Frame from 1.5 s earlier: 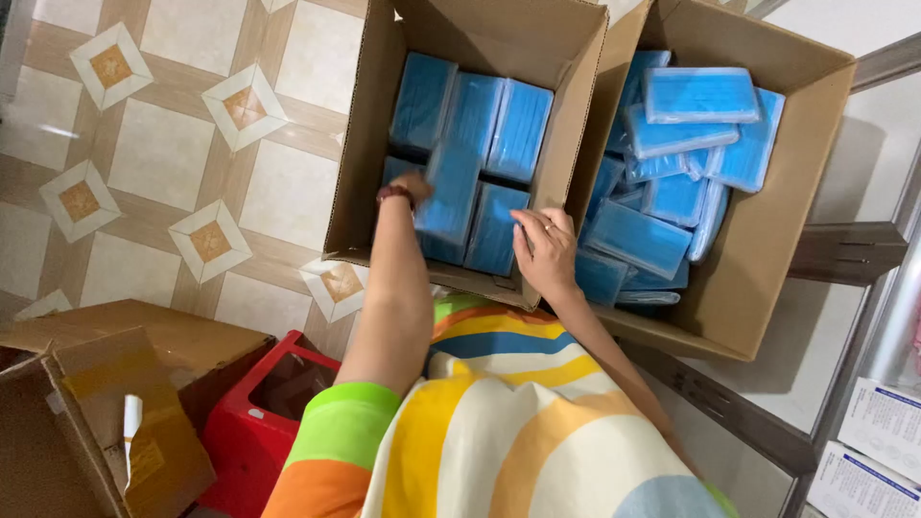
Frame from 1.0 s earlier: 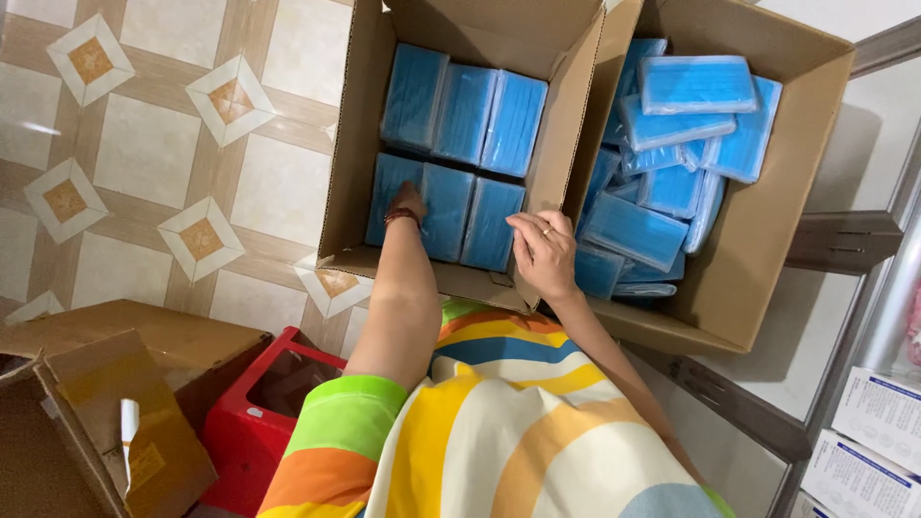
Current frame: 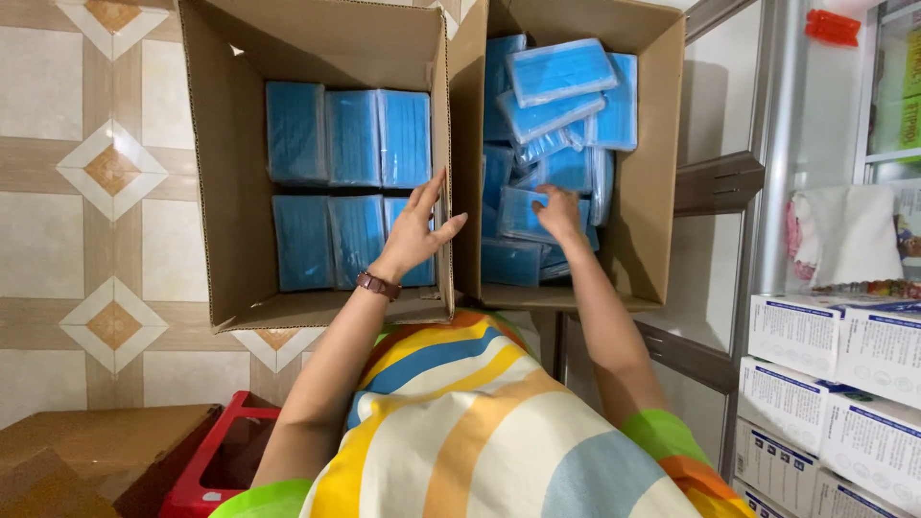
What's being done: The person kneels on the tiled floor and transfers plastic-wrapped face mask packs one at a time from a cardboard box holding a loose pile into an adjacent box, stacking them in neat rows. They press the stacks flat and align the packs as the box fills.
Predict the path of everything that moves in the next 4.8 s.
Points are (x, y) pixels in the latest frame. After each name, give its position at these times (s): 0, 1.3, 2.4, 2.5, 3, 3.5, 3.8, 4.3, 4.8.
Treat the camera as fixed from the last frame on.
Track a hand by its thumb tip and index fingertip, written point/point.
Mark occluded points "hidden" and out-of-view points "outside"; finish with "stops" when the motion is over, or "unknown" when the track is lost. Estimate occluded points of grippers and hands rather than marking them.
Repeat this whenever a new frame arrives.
blue face mask pack: (355, 239) (355, 239) (355, 239) (355, 239) (342, 226) stops
blue face mask pack: (538, 216) (394, 189) (302, 224) (309, 229) (293, 232) stops
left hand: (464, 220)/(441, 165) (381, 184)/(384, 163) (287, 212)/(281, 212) (302, 220)/(282, 201) (381, 259)/(397, 241) (377, 263)/(385, 254) (341, 225)/(305, 201) (377, 196)/(362, 165) (413, 189)/(410, 168)
right hand: (533, 198)/(537, 186) (443, 198)/(457, 183) (392, 230)/(393, 226) (394, 233)/(394, 229) (390, 232)/(391, 228) (390, 232)/(389, 226) (444, 193)/(437, 188) (552, 106)/(549, 101) (539, 72)/(537, 75)

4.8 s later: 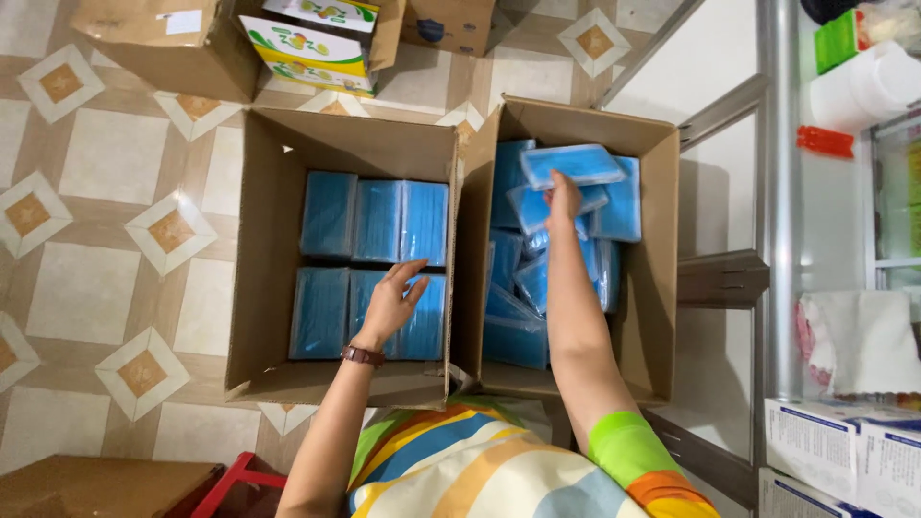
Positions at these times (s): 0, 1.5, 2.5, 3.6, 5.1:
blue face mask pack: (571, 165) (432, 310) (421, 312) stops
blue face mask pack: (514, 341) hidden (514, 333) (400, 237) (428, 203)
left hand: (426, 279)/(426, 259) (417, 338)/(415, 329) (406, 292)/(403, 261) (377, 307)/(368, 261) (410, 223)/(399, 203)
right hand: (554, 169)/(553, 171) (480, 303)/(462, 294) (509, 325)/(516, 302) (463, 301)/(456, 282) (408, 314)/(398, 306)

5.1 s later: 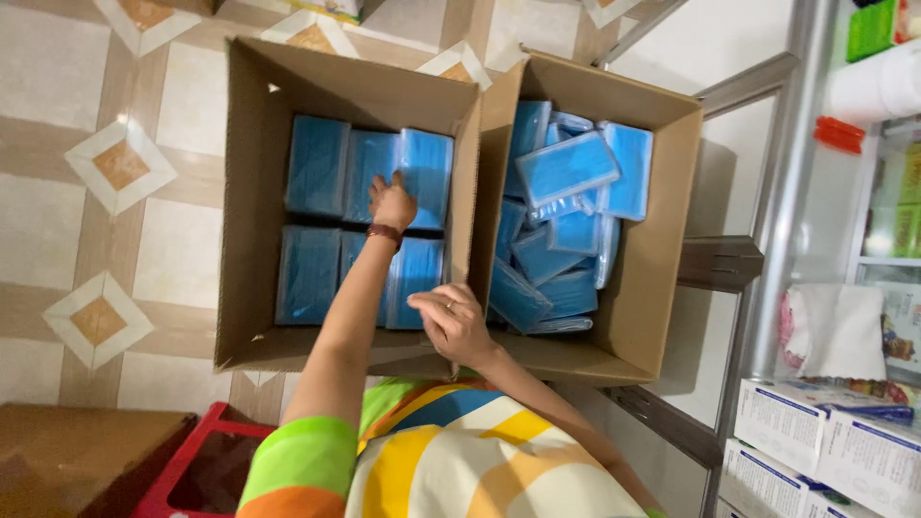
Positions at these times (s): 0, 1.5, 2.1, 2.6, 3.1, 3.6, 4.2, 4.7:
blue face mask pack: (567, 168) (410, 231) (360, 172) (373, 184) stops
blue face mask pack: (527, 138) (527, 138) (527, 138) (527, 138) (527, 138) (527, 138) (530, 138) (601, 184)
left hand: (405, 197)/(394, 175) (377, 296)/(378, 258) (348, 200)/(328, 176) (360, 206)/(341, 182) (378, 205)/(362, 177) (432, 206)/(431, 187) (428, 239)/(439, 224) (449, 242)/(464, 226)
right hand: (422, 309)/(413, 300) (446, 314)/(445, 297) (417, 317)/(413, 310) (412, 314)/(407, 306) (416, 310)/(412, 302) (527, 219)/(524, 216) (517, 177)/(532, 174) (606, 225)/(603, 225)

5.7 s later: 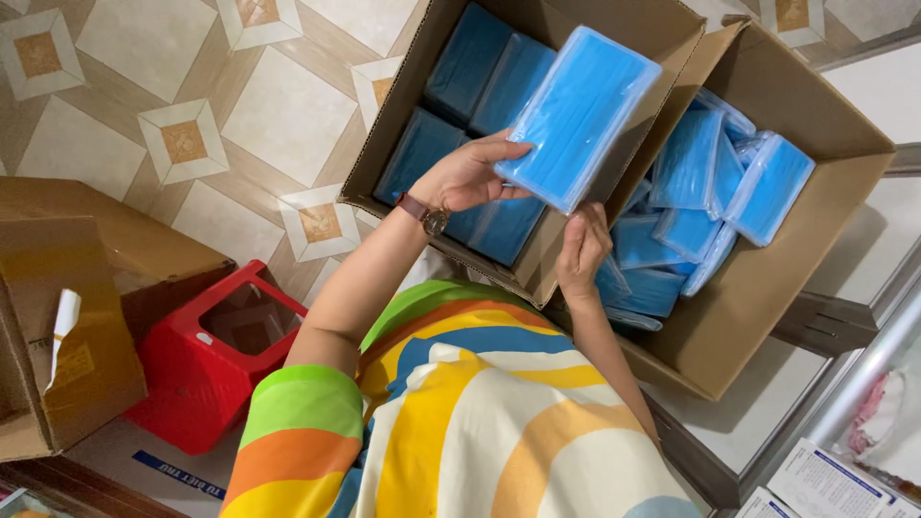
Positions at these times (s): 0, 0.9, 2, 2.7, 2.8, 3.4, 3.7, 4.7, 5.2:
blue face mask pack: (578, 118) (468, 58) (470, 45) (470, 54) stops
blue face mask pack: (688, 161) (688, 161) (688, 161) (688, 161) (688, 161) (690, 145) (682, 137) (723, 173) (568, 95)
left hand: (522, 145)/(542, 131) (454, 84)/(442, 67) (465, 81)/(431, 61) (534, 90)/(522, 64) (577, 100)/(573, 78) (607, 141)/(628, 145) (595, 130)/(626, 141) (605, 155)/(623, 151) (515, 133)/(515, 109)
right hand: (578, 216)/(563, 210) (551, 202)/(545, 201) (541, 199)/(538, 197) (545, 199)/(542, 196) (546, 198)/(544, 196) (676, 191)/(686, 186) (667, 169)/(709, 151) (691, 234)/(706, 211) (576, 199)/(582, 182)

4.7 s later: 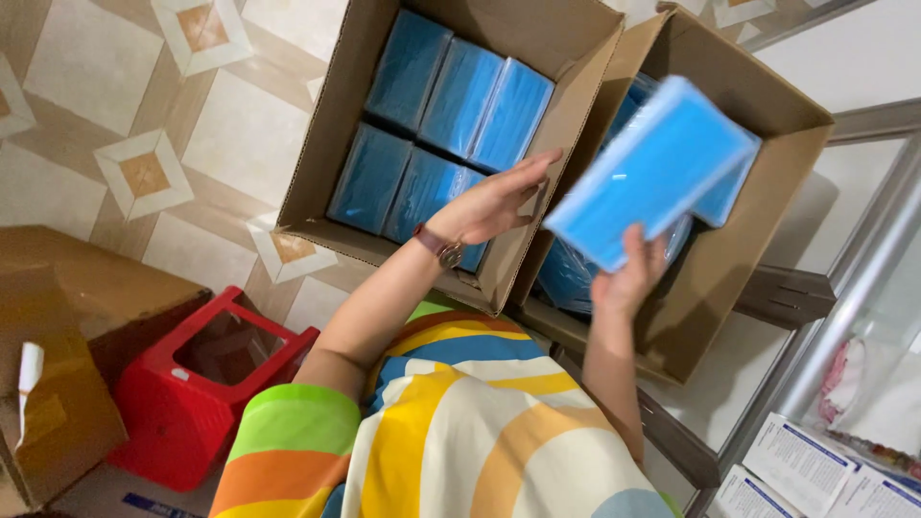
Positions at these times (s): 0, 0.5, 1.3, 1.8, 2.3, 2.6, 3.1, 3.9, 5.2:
blue face mask pack: (651, 173) (482, 111) (410, 193) (424, 197) (414, 200) stops
blue face mask pack: (731, 184) (731, 184) (731, 184) (731, 184) (731, 184) (731, 184) (709, 174) (659, 161) (374, 168)
left hand: (537, 164)/(561, 156) (450, 148)/(450, 123) (390, 204)/(374, 201) (387, 199)/(377, 200) (452, 200)/(445, 177) (506, 198)/(502, 164) (546, 227)/(550, 174) (550, 216)/(549, 158) (361, 163)/(359, 158)
right hand: (635, 232)/(649, 207) (518, 208)/(523, 191) (500, 214)/(502, 202) (499, 213)/(498, 204) (516, 216)/(513, 208) (651, 214)/(658, 207) (710, 212)/(699, 216) (625, 247)/(637, 221) (487, 200)/(488, 193)

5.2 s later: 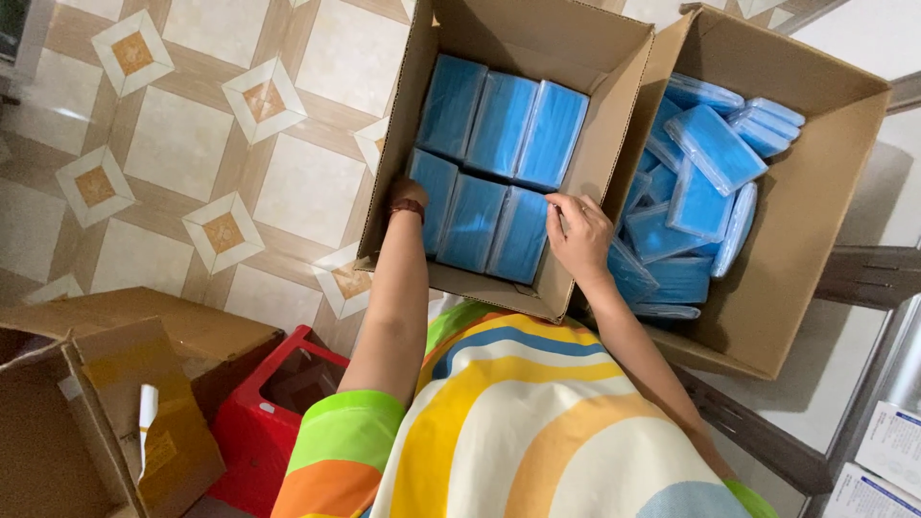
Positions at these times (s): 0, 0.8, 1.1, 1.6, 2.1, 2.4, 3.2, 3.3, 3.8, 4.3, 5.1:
blue face mask pack: (715, 148) (715, 148) (715, 148) (715, 148) (715, 148) (721, 128) (712, 131) (716, 129) (708, 160) (604, 166) (482, 92)
left hand: (416, 193)/(412, 189) (430, 176)/(409, 161) (430, 169)/(409, 167) (451, 192)/(448, 173) (615, 194)/(616, 190) (585, 168)/(617, 187) (576, 162)/(615, 182) (579, 164)/(617, 183) (606, 190)/(615, 183) (568, 199)/(570, 170) (477, 125)/(466, 104)
right hand: (550, 204)/(551, 197) (549, 203)/(548, 197) (548, 202)/(547, 196) (546, 203)/(545, 197) (640, 212)/(635, 207) (693, 168)/(713, 147) (722, 163)/(729, 130) (727, 161)/(733, 131) (730, 209)/(738, 181) (632, 225)/(631, 194) (539, 216)/(536, 212)

